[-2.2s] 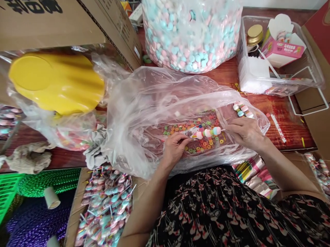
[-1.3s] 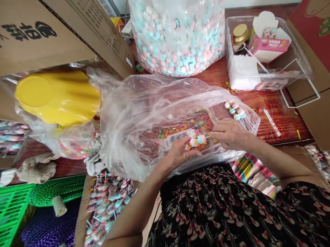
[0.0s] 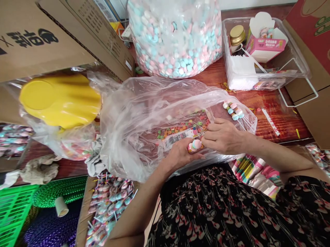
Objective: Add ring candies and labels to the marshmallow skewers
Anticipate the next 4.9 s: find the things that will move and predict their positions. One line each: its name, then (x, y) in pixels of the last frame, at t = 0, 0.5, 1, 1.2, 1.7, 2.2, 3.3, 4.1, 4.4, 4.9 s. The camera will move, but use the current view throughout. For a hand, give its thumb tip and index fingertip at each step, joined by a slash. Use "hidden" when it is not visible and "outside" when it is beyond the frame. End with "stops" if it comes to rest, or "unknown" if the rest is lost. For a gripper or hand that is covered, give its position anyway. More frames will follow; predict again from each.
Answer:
pastel marshmallow skewer: (194, 145) (192, 149) (192, 146) (191, 148) (190, 144) (193, 149) (194, 155) (191, 151) stops
clear printed candy wrapper: (190, 149) (183, 154) (183, 150) (186, 151) (184, 147) (188, 151) (186, 156) (185, 152) stops
left hand: (204, 158)/(197, 146) (192, 170)/(189, 164) (195, 156)/(190, 153) (199, 159)/(196, 153) (192, 148)/(186, 147) (199, 162)/(194, 155) (202, 167)/(193, 159) (194, 150)/(186, 152) (190, 149)/(182, 150) (190, 149)/(183, 150)
right hand: (206, 142)/(207, 143) (211, 143)/(208, 143) (210, 143)/(209, 143) (206, 147)/(206, 147) (205, 140)/(206, 142) (203, 147)/(205, 147) (211, 153)/(213, 155) (206, 148)/(208, 152) (208, 146)/(211, 151) (209, 147)/(212, 152)

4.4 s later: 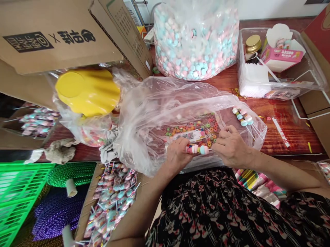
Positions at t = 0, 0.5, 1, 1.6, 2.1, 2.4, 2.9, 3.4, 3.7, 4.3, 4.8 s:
pastel marshmallow skewer: (197, 149) (199, 149) (196, 151) (196, 155) (197, 151) (196, 151) (195, 150) (194, 149) (188, 158) hidden hidden
clear printed candy wrapper: (189, 149) (190, 149) (193, 152) (193, 157) (195, 153) (194, 153) (194, 154) (194, 154) (187, 161) hidden hidden
left hand: (196, 148)/(188, 149) (197, 148)/(189, 149) (206, 157)/(195, 154) (203, 174)/(201, 165) (207, 162)/(201, 157) (209, 163)/(205, 158) (199, 141)/(201, 145) (192, 143)/(197, 141) (193, 149)/(194, 154) (201, 162)/(199, 166) (197, 154)/(195, 161)
right hand: (216, 147)/(218, 153) (217, 148)/(219, 153) (205, 150)/(209, 152) (209, 150)/(210, 153) (205, 147)/(208, 150) (197, 152)/(202, 152) (197, 141)/(191, 139) (197, 142)/(197, 145) (194, 142)/(191, 146) (203, 155)/(204, 156) (202, 155)/(197, 152)

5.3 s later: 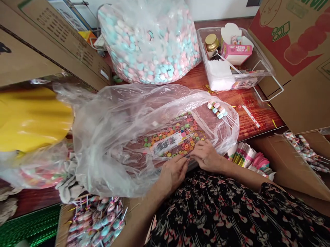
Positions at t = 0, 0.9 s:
left hand: (187, 162)/(189, 166) (178, 156)/(177, 156)
right hand: (192, 154)/(193, 156) (205, 137)/(204, 138)

